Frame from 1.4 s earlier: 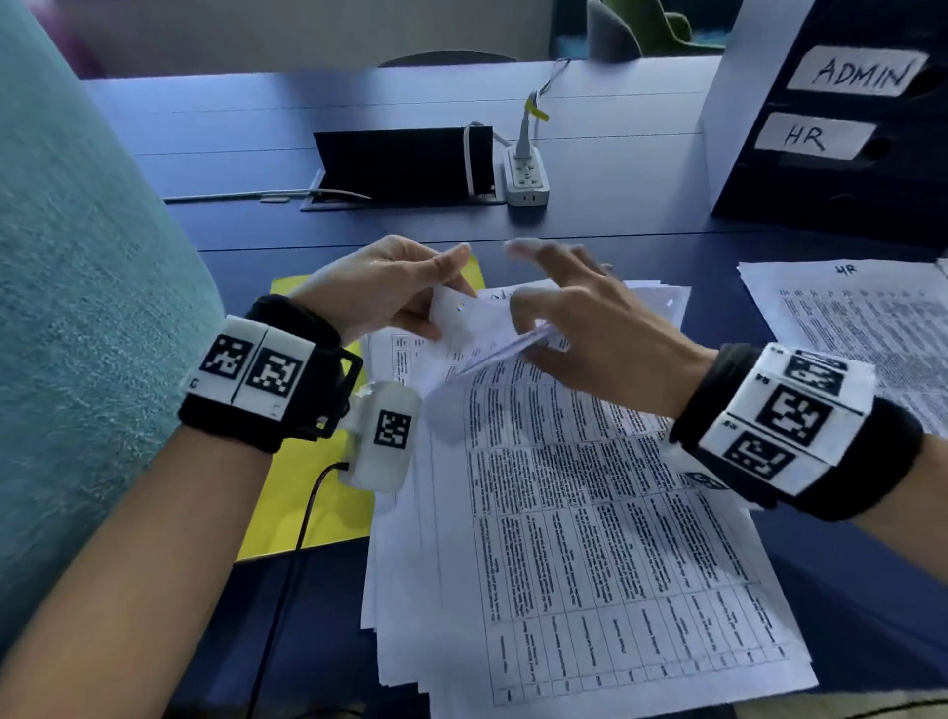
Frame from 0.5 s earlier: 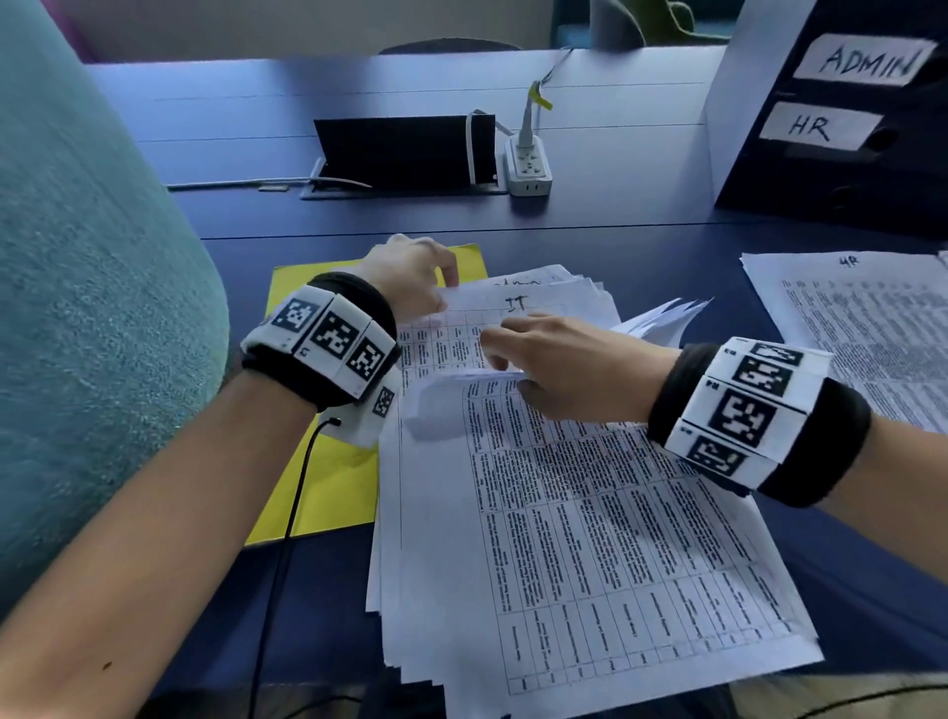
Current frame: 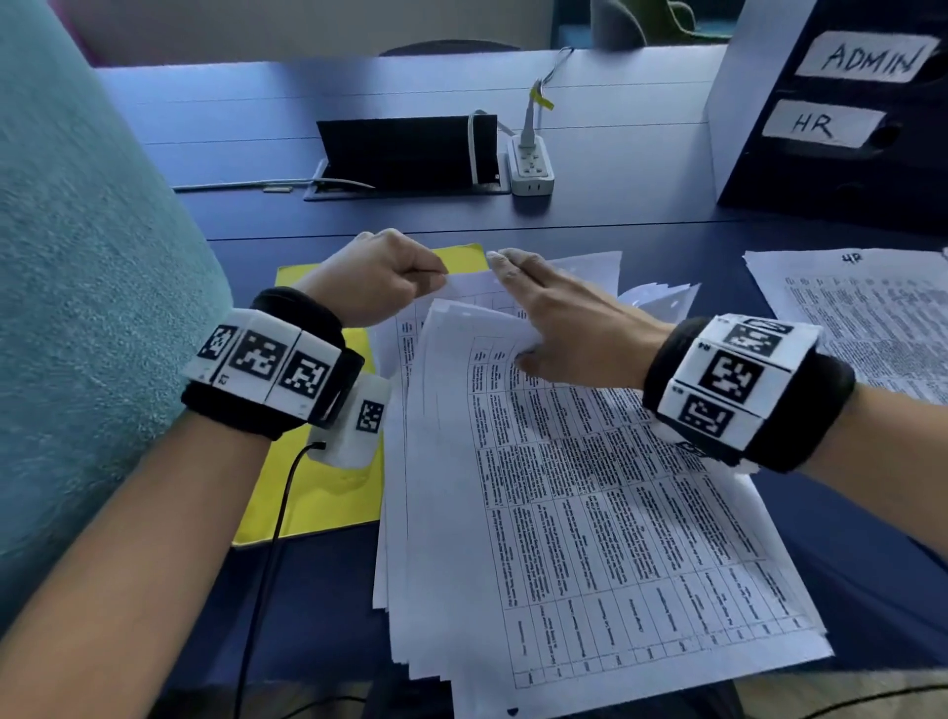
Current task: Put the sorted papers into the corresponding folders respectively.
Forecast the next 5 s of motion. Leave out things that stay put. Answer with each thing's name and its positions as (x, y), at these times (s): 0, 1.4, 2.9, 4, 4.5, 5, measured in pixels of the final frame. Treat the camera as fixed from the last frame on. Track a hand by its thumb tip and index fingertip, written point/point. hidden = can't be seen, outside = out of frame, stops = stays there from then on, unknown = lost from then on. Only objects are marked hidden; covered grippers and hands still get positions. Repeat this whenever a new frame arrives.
printed sheets marked IT: (600, 497) (601, 517) (488, 31) (443, 280) (498, 307) (549, 332)
printed sheets marked HR: hidden (553, 496) (553, 496) (553, 496) (561, 534) (679, 494)
thick stack of mixed papers: (578, 519) (578, 519) (578, 519) (578, 519) (566, 533) (678, 500)
left hand: (438, 269)/(417, 298) (435, 285)/(433, 283) (403, 37)/(359, 14) (345, 226)/(352, 227) unknown
right hand: (515, 355)/(491, 241) (549, 375)/(487, 367) outside (593, 289)/(598, 292) (610, 339)/(624, 329) (648, 253)/(682, 235)

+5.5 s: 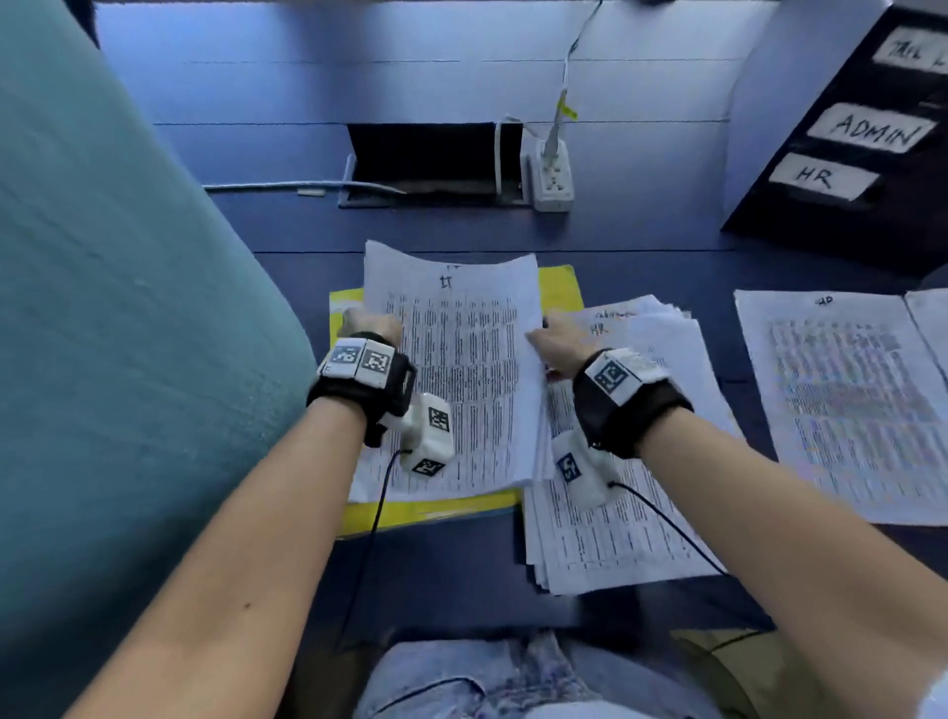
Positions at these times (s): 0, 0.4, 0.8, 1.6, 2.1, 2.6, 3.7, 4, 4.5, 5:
printed sheets marked IT: (449, 378) (435, 403) (429, 403) (407, 404) stops
printed sheets marked HR: (637, 452) (637, 452) (637, 452) (652, 452) (666, 445) (663, 472) (666, 464) (659, 463) (676, 464) (672, 446)
left hand: (392, 323)/(391, 329) (377, 376)/(322, 355) (448, 319)/(440, 292) (598, 373)/(578, 345) (544, 335)/(555, 303) (549, 328)/(553, 322) (556, 320)/(564, 324) (561, 325)/(555, 335) (554, 319)/(550, 334) (591, 304)/(583, 323)
right hand: (528, 339)/(520, 342) (509, 366)/(514, 354) (555, 334)/(563, 339) (626, 410)/(636, 343) (630, 409)/(627, 316) (632, 404)/(604, 387) (662, 393)/(636, 370) (634, 415)/(627, 389) (651, 393)/(623, 373) (634, 367)/(619, 351)

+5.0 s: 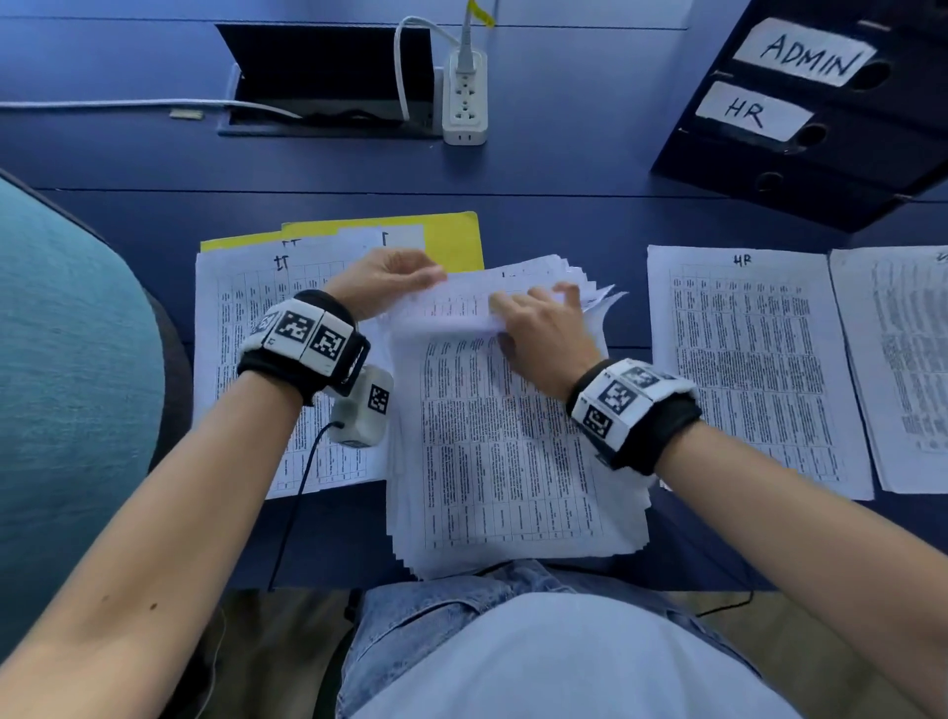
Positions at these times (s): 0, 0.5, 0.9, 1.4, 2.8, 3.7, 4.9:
printed sheets marked HR: (511, 430) (513, 248) hidden outside (913, 419) (689, 407) (689, 407)
printed sheets marked ADMIN: (522, 456) (522, 456) (522, 456) (522, 456) (522, 456) (504, 422) (496, 456)
left hand: (457, 268)/(453, 288) (430, 178)/(429, 167) (423, 140)/(418, 126) (558, 141)/(568, 121) (598, 235)/(617, 230) (425, 304)/(424, 295) (446, 303)/(457, 273)
right hand: (512, 334)/(499, 317) (602, 137)/(690, 112) (665, 139)/(719, 97) (794, 217)/(829, 207) (690, 301)/(691, 265) (455, 369)/(489, 285) (477, 387)/(462, 367)

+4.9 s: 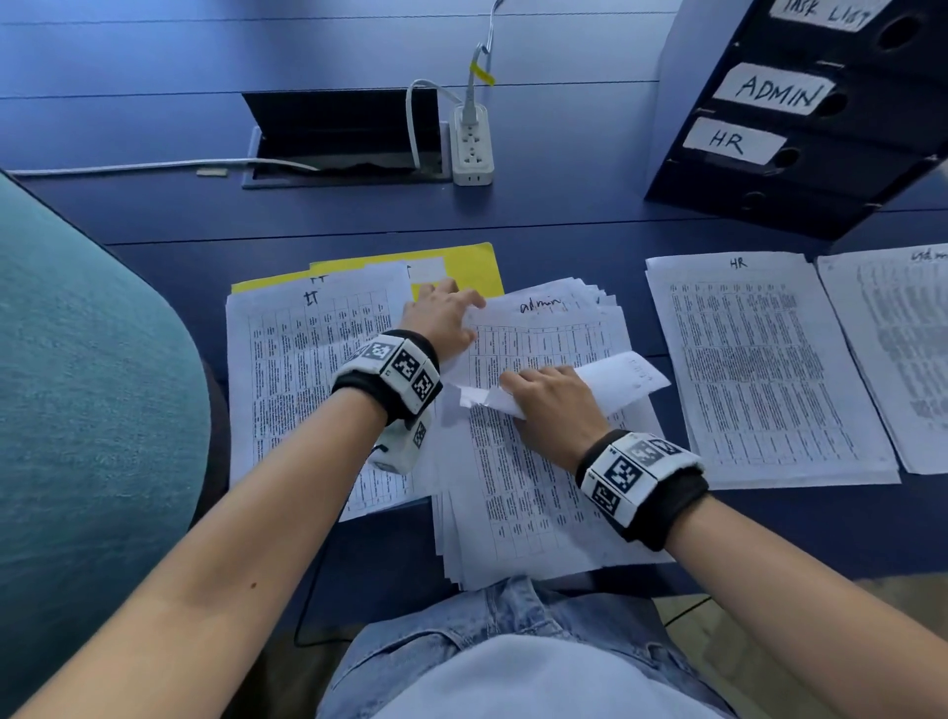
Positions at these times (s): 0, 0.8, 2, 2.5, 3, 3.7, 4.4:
printed sheets marked ADMIN: (541, 467) (554, 480) (567, 415) (562, 357) (501, 265) (563, 378) (559, 454)
left hand: (474, 325)/(481, 298) (475, 339)/(458, 340) (315, 238)/(308, 217) (364, 232)/(389, 225) (428, 113)/(470, 152) (482, 279)/(482, 293) (447, 287)/(460, 299)
right hand: (514, 401)/(497, 383) (513, 418)/(492, 399) (547, 325)/(525, 319) (531, 235)/(517, 244) (520, 123)/(485, 91) (540, 241)/(528, 252) (544, 371)/(516, 362)

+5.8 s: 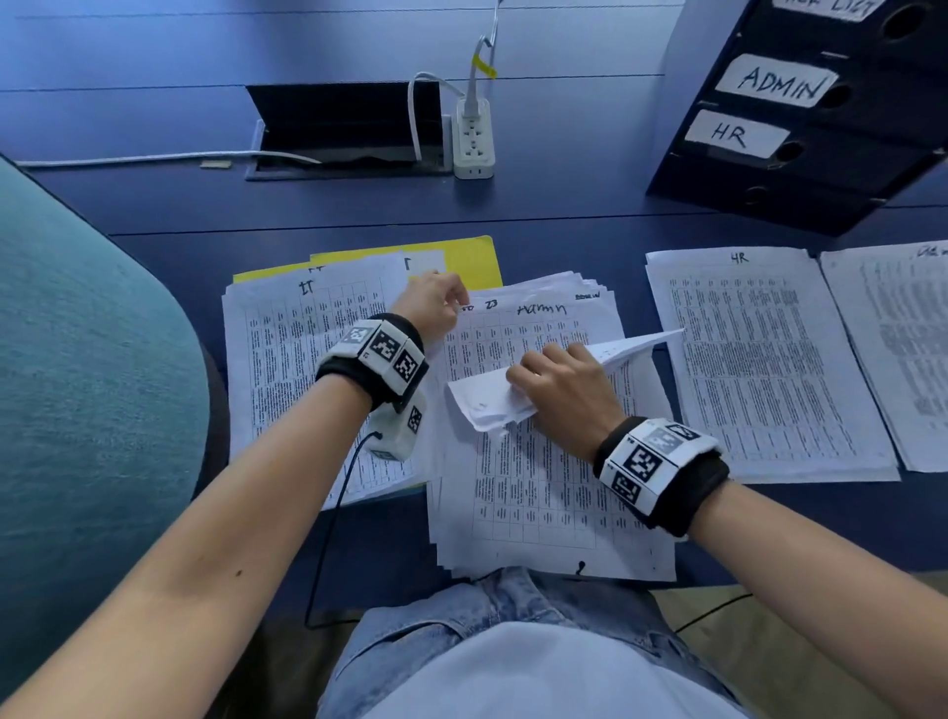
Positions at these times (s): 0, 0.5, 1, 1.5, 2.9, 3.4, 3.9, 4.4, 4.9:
printed sheets marked ADMIN: (555, 460) (555, 447) (551, 459) (552, 459) (555, 429) (554, 305) (599, 254) (794, 171) (858, 234)
left hand: (448, 301)/(463, 300) (483, 310)/(473, 324) (464, 287)/(470, 301) (464, 277)/(477, 311) (507, 280)/(503, 284) (491, 260)/(482, 264) (536, 175)/(512, 162) (777, 92)/(782, 92) (841, 243)/(830, 217)
right hand: (543, 404)/(524, 390) (525, 366)/(513, 361) (532, 402)/(515, 398) (528, 371)/(508, 340) (549, 314)/(550, 301) (613, 258)/(672, 236) (737, 213)/(781, 196) outside outside

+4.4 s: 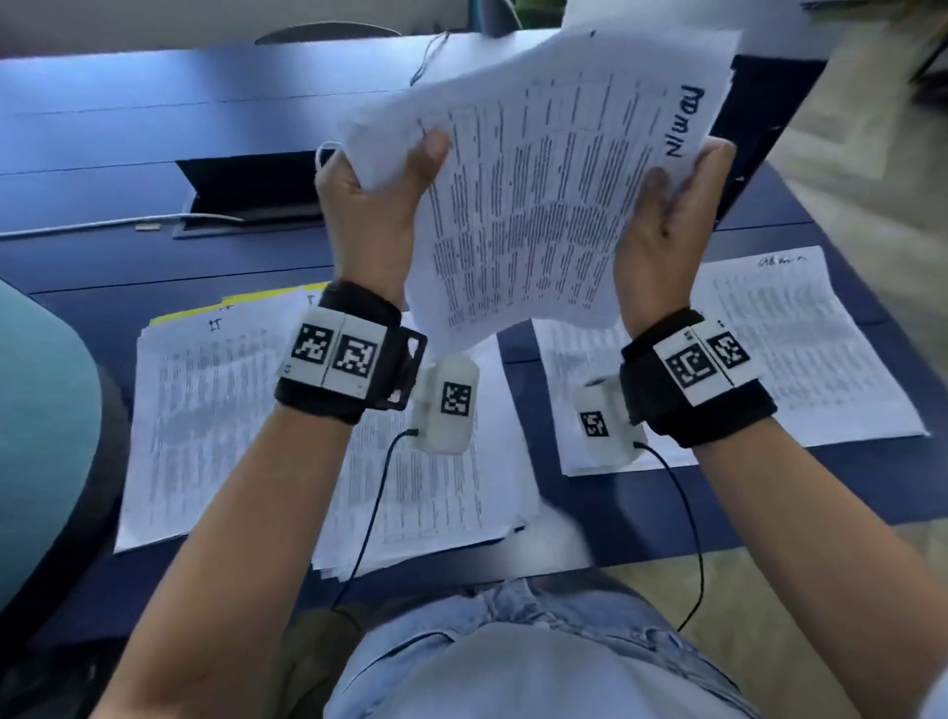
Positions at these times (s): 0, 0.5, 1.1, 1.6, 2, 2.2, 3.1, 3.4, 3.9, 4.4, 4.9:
printed sheets marked ADMIN: (533, 193) (651, 244) (692, 216) (775, 332) (769, 352) (763, 352) stops
printed sheet marked TASK LIST: (430, 467) (430, 467) (430, 467) (430, 467) (430, 467) (430, 467) (430, 467) (430, 467) (392, 422) (386, 443) (380, 455)
left hand: (453, 135)/(439, 134) (612, 249)/(593, 228) (652, 229)/(641, 231) (699, 326)/(714, 322) (708, 340)/(697, 334) (713, 343)/(687, 324) (405, 294)/(413, 294) (378, 356)/(376, 323) (353, 347)/(352, 322) (363, 315)/(348, 351) (350, 345)/(350, 329)
right hand: (657, 174)/(666, 160) (750, 244)/(776, 224) (808, 229)/(810, 227) (902, 308)/(884, 307) (862, 352)/(878, 341) (847, 356)/(856, 349) (481, 314)/(470, 319) (433, 365)/(429, 365) (392, 398)/(421, 362) (417, 379)/(407, 366) (401, 403)/(376, 395)

